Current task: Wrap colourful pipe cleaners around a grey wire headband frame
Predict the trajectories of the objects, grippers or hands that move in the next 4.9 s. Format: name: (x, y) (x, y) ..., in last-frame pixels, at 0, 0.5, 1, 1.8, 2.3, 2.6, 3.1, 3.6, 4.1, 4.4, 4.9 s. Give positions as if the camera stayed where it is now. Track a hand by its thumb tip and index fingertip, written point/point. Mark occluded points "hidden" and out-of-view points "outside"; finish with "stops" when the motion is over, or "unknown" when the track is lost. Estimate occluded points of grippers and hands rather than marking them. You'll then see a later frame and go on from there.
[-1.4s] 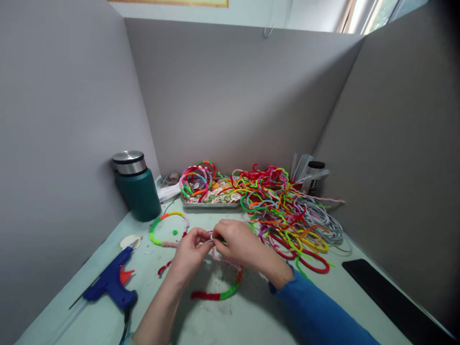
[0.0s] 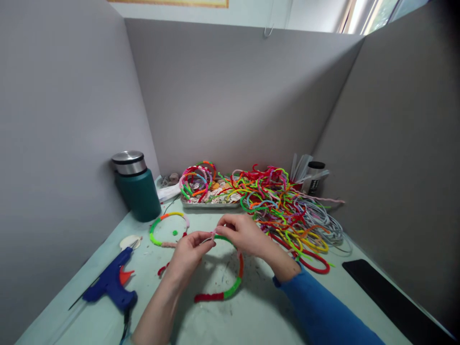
partly wrapped wire headband: (235, 287) (236, 286) (231, 280) (229, 279) (226, 281) (228, 282) (231, 290) (229, 287) (230, 288) (232, 295) (233, 290)
pink pipe cleaner: (239, 255) (242, 255) (236, 250) (208, 239) (207, 239) (205, 240) (219, 257) (216, 252) (230, 273) (241, 274) (237, 250)
left hand: (218, 238)/(215, 237) (220, 240)/(216, 241) (212, 235)/(212, 235) (206, 230)/(205, 234) (207, 230)/(205, 231) (206, 230)/(204, 231) (212, 232)/(209, 232) (207, 233)/(205, 236) (209, 233)/(207, 236) (215, 238)/(214, 238) (221, 242)/(219, 237)
right hand: (219, 229)/(218, 233) (221, 231)/(220, 237) (219, 226)/(221, 234) (214, 245)/(214, 246) (213, 249)/(212, 249) (206, 247)/(211, 247) (213, 238)/(212, 238) (210, 238)/(214, 237) (210, 241)/(213, 243) (217, 230)/(217, 235) (215, 236)/(223, 241)

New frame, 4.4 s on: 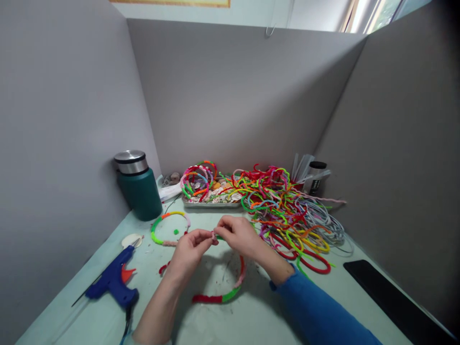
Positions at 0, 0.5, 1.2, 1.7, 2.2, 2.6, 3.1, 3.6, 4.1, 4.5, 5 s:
partly wrapped wire headband: (233, 293) (234, 289) (234, 287) (229, 272) (226, 273) (225, 277) (229, 278) (224, 274) (225, 276) (222, 269) (219, 266)
pink pipe cleaner: (241, 273) (238, 249) (234, 246) (226, 235) (207, 236) (206, 234) (211, 232) (207, 232) (210, 234) (206, 233) (203, 233)
left hand: (216, 237)/(215, 237) (222, 241)/(220, 236) (217, 236)/(214, 237) (207, 229)/(203, 232) (207, 228)/(202, 229) (206, 229)/(202, 227) (211, 232)/(210, 230) (202, 228)/(202, 229) (204, 228)/(204, 230) (202, 228)/(202, 228) (199, 228)/(200, 224)
right hand: (218, 229)/(218, 234) (216, 235)/(223, 240) (222, 236)/(221, 237) (224, 217)/(222, 224) (213, 245)/(212, 242) (212, 241)/(213, 242) (216, 230)/(215, 234) (216, 237)/(214, 228) (210, 235)/(212, 234) (211, 234)/(211, 240) (207, 238)/(210, 244)

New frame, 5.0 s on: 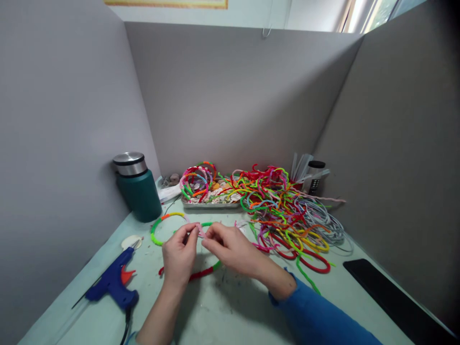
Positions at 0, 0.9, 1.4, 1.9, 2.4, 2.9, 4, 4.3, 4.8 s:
partly wrapped wire headband: (218, 266) (231, 279) (224, 264) (217, 267) (221, 272) (223, 270) (232, 281) (226, 275) (220, 279)
pink pipe cleaner: (202, 234) (223, 234) (205, 234) (205, 231) (203, 235) (203, 233) (223, 238) (214, 227) (206, 233)
left hand: (198, 229)/(199, 225) (217, 241)/(220, 235) (200, 228)/(201, 224) (203, 228)/(203, 223) (203, 226)/(202, 220) (204, 227)/(203, 224) (220, 239)/(222, 236) (209, 231)/(208, 232) (205, 229)/(205, 233)
right hand: (206, 239)/(208, 245) (221, 226)/(224, 229) (213, 230)/(210, 232) (207, 251)/(204, 237) (205, 247)/(208, 252) (207, 236)/(208, 245) (220, 230)/(221, 234) (220, 221)/(218, 223) (210, 252)/(207, 239)

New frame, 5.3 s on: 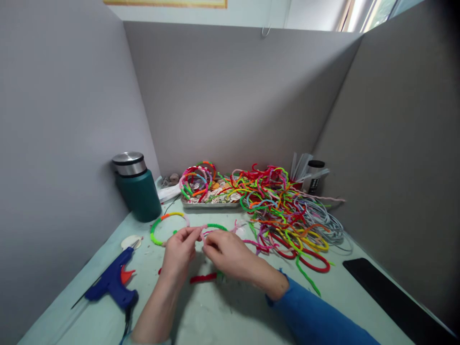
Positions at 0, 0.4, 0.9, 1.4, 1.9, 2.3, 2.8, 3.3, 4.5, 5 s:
partly wrapped wire headband: (220, 276) (226, 279) (229, 283) (226, 277) (220, 274) (219, 274) (225, 272) (228, 286) (220, 275) (228, 287)
pink pipe cleaner: (205, 236) (211, 231) (219, 236) (213, 230) (203, 233) (209, 236) (209, 230) (221, 235) (205, 233) (221, 232)
left hand: (204, 228)/(202, 232) (210, 231)/(209, 233) (216, 237)/(216, 235) (210, 231)/(209, 232) (204, 227)/(202, 229) (202, 230)/(201, 229) (205, 229)/(203, 229) (216, 239)/(216, 238) (205, 230)/(205, 229) (216, 237)/(218, 239)
right hand: (208, 246)/(210, 255) (214, 229)/(213, 234) (218, 228)/(217, 234) (220, 222)/(218, 223) (207, 248)/(205, 239) (206, 254)/(207, 256) (215, 230)/(216, 238) (221, 227)/(221, 233) (209, 237)/(210, 243) (220, 223)/(219, 228)

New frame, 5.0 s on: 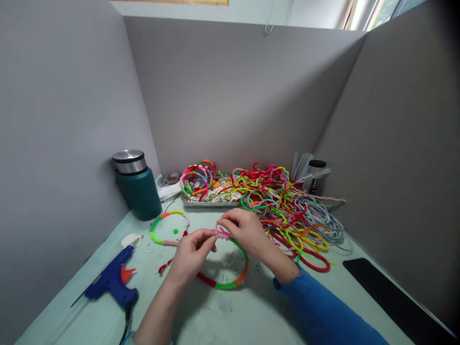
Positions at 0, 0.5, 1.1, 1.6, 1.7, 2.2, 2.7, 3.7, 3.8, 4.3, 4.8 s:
partly wrapped wire headband: (229, 286) (228, 285) (218, 274) (223, 277) (226, 290) (228, 286) (224, 284) (221, 281) (222, 281) (216, 276) (214, 273)
pink pipe cleaner: (222, 231) (222, 234) (207, 231) (207, 231) (210, 231) (222, 233) (224, 234) (210, 233) (209, 232) (207, 230) (204, 230)
left hand: (218, 236)/(219, 238) (216, 234)/(218, 234) (203, 225)/(201, 228) (207, 229)/(206, 230) (211, 231)/(210, 235) (217, 238)/(217, 233) (211, 231)/(211, 233) (206, 230)/(203, 228) (206, 231)/(202, 227) (204, 227)/(198, 223) (202, 227)/(196, 224)
right hand: (221, 221)/(220, 227) (220, 226)/(222, 233) (207, 247)/(205, 240) (212, 233)/(213, 237) (215, 229)/(214, 232) (221, 225)/(221, 232) (225, 210)/(222, 208) (212, 245)/(209, 244) (213, 243)/(209, 244) (211, 248)/(203, 236) (211, 251)/(203, 237)

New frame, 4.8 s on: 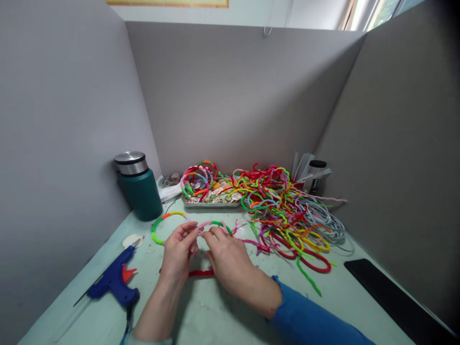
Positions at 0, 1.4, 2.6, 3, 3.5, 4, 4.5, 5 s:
partly wrapped wire headband: (213, 273) (226, 280) (218, 271) (221, 270) (229, 274) (225, 273) (217, 266) (221, 260)
pink pipe cleaner: (203, 231) (222, 231) (208, 233) (208, 230) (225, 233) (223, 232) (208, 234) (207, 232)
left hand: (202, 228)/(196, 225) (216, 237)/(218, 237) (204, 226)/(203, 237) (205, 229)/(206, 231) (218, 239)/(221, 240) (214, 232)/(214, 233) (204, 226)/(203, 235) (204, 229)/(205, 234)
right hand: (211, 251)/(203, 238) (222, 222)/(219, 225) (211, 246)/(212, 251) (214, 235)/(215, 240) (224, 222)/(223, 227) (224, 219)/(223, 223) (211, 250)/(211, 241) (211, 237)/(217, 241)

